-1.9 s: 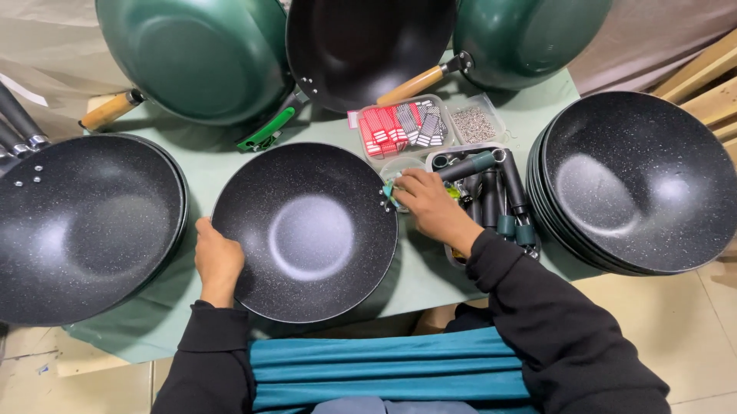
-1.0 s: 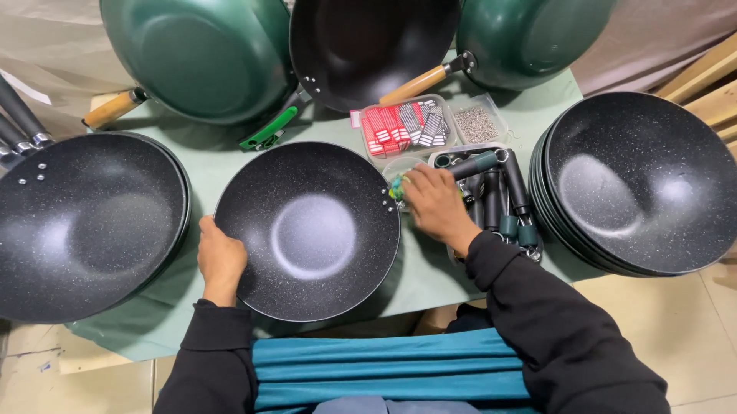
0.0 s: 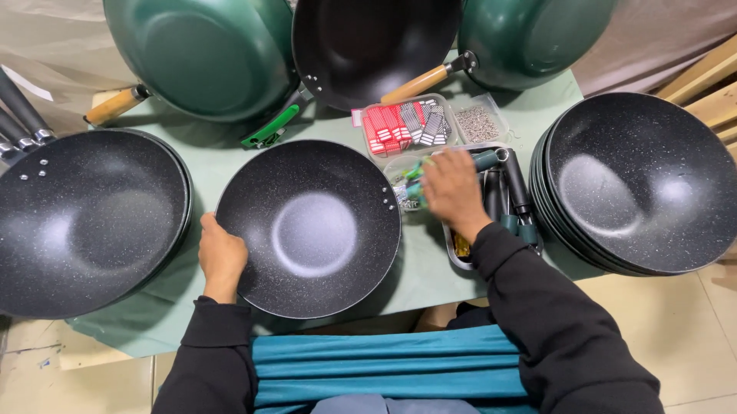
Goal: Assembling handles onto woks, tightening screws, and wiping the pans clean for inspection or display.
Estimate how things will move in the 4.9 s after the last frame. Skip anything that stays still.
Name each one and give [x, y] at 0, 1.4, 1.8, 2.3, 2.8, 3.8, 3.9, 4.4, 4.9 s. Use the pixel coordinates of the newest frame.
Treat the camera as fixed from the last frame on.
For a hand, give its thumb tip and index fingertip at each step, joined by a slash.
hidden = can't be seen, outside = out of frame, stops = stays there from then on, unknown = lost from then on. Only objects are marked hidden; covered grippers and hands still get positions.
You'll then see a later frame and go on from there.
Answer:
green, blue and yellow patterned cloth: [418, 182] [430, 173] [398, 184] [401, 182] [403, 180] [442, 216] [437, 217] [417, 211] [409, 201]
left hand: [221, 241]/[215, 220] [218, 242]/[213, 219] [216, 239]/[223, 215] [212, 269]/[243, 246] [223, 274]/[236, 272] [170, 265]/[185, 246] [168, 246]/[190, 244] [210, 222]/[230, 232] [225, 218]/[237, 225]
right hand: [419, 176]/[423, 164] [434, 170]/[433, 155] [411, 201]/[398, 174] [414, 191]/[403, 174] [416, 186]/[409, 173] [435, 225]/[413, 201] [435, 227]/[412, 206] [415, 218]/[401, 187] [413, 209]/[403, 187]

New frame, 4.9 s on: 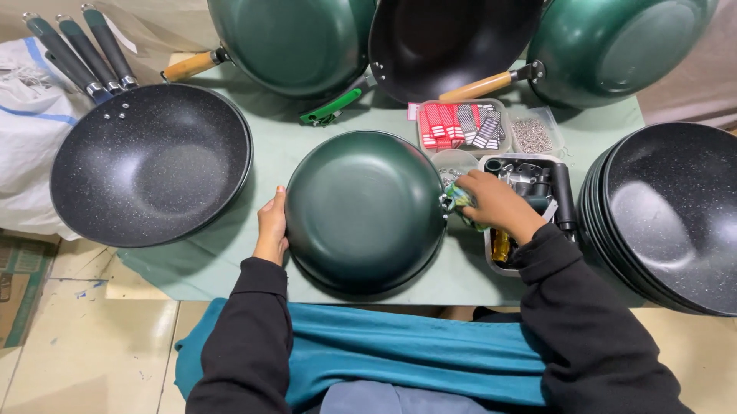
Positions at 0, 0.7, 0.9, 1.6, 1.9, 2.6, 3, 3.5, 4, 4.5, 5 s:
green, blue and yellow patterned cloth: [463, 201] [362, 183] [314, 198] [369, 197] [323, 195] [372, 209] [315, 192] [368, 221] [323, 158] [299, 247] [390, 196]
left hand: [278, 188]/[287, 196] [277, 190]/[286, 195] [277, 189]/[285, 194] [277, 191]/[286, 195] [277, 191]/[285, 195] [275, 190]/[286, 196] [276, 191]/[286, 196] [277, 190]/[288, 195] [251, 188]/[286, 200] [268, 187]/[286, 201] [278, 190]/[285, 196]
right hand: [466, 210]/[459, 186] [346, 201]/[356, 165] [297, 221]/[299, 185] [357, 211]/[367, 176] [308, 213]/[317, 176] [360, 219]/[372, 186] [300, 210]/[310, 175] [361, 240]/[374, 210] [298, 163]/[317, 152] [289, 266]/[278, 250] [391, 204]/[393, 174]

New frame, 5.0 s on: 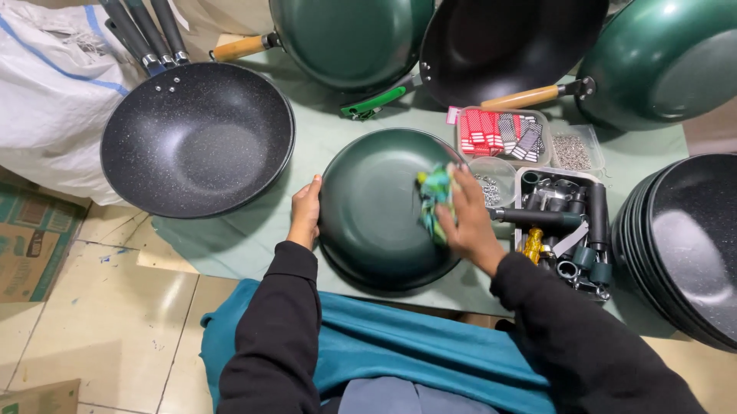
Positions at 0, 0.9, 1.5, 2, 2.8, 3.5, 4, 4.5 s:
green, blue and yellow patterned cloth: [438, 198] [357, 236] [443, 154] [357, 140] [344, 248] [463, 180] [372, 158] [421, 252]
left hand: [316, 178]/[322, 185] [315, 177]/[323, 188] [316, 177]/[324, 186] [281, 177]/[323, 188] [306, 182]/[321, 189] [314, 184]/[319, 185] stops
right hand: [437, 206]/[444, 176] [346, 258]/[338, 238] [441, 146]/[446, 149] [343, 140]/[356, 139] [337, 279]/[330, 249] [459, 186]/[470, 157] [354, 168]/[366, 145] [426, 280]/[415, 255]

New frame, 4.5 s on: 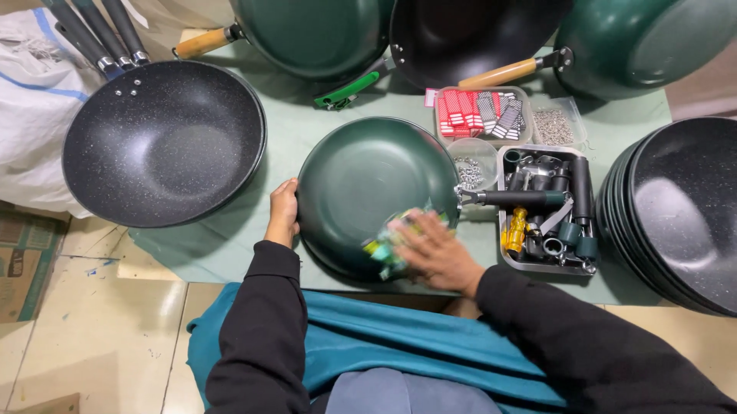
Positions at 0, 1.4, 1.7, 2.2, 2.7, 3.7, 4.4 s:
green wok with speckled black interior and dark handle: [378, 198] [379, 200] [382, 199] [389, 194] [401, 190] [383, 190] [375, 194]
green, blue and yellow patterned cloth: [398, 241] [477, 197] [476, 186] [482, 187] [496, 170] [522, 126] [454, 183]
left hand: [293, 179]/[298, 180] [295, 180]/[301, 181] [296, 180]/[302, 183] [299, 176]/[307, 180] [329, 133]/[333, 137] [423, 94]/[413, 109] [405, 97]/[401, 111]
right hand: [406, 269]/[392, 245] [485, 211]/[488, 184] [489, 210]/[486, 179] [491, 205]/[491, 183] [512, 182]/[499, 158] [516, 136]/[527, 111] [458, 204]/[460, 188]

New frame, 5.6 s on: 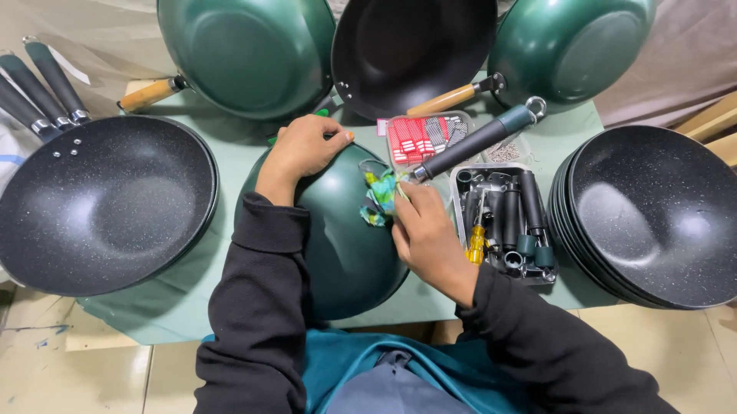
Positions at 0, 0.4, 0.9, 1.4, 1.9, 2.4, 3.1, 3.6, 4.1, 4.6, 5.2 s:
green, blue and yellow patterned cloth: [381, 197] [414, 167] [489, 124] [456, 139] [468, 139] [509, 116] [555, 127] [555, 131] [544, 131] stops
left hand: [345, 133]/[344, 145] [349, 139]/[351, 150] [349, 142]/[351, 152] stops
right hand: [393, 213]/[391, 198] [416, 179]/[411, 170] [498, 145]/[495, 106] [440, 153]/[448, 147] [458, 152]/[467, 154] [498, 127]/[507, 107] [551, 113]/[563, 102] [611, 86]/[562, 103] [549, 110]/[551, 108] [547, 113]/[557, 107] [549, 116]/[559, 106]

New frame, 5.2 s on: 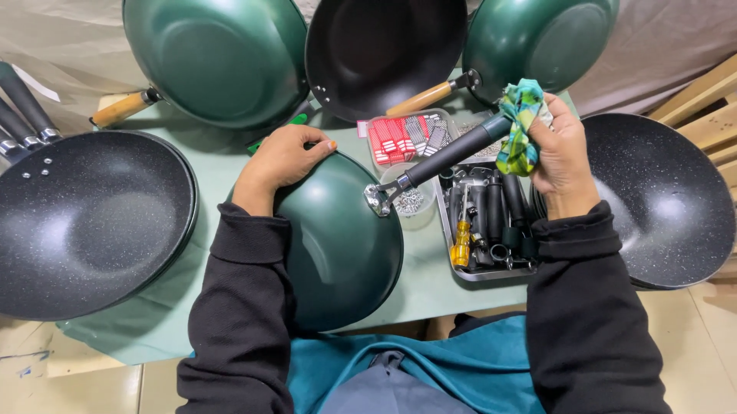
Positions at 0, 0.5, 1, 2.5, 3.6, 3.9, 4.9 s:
green, blue and yellow patterned cloth: [521, 124] [527, 119] [506, 121] [449, 172] [394, 170] [374, 189] [374, 222]
right hand: [521, 106]/[531, 95] [531, 97]/[533, 104] [531, 118]/[519, 103] [390, 190]/[380, 176] [398, 174]/[398, 163] [382, 195]/[372, 183] [382, 221]/[368, 204]

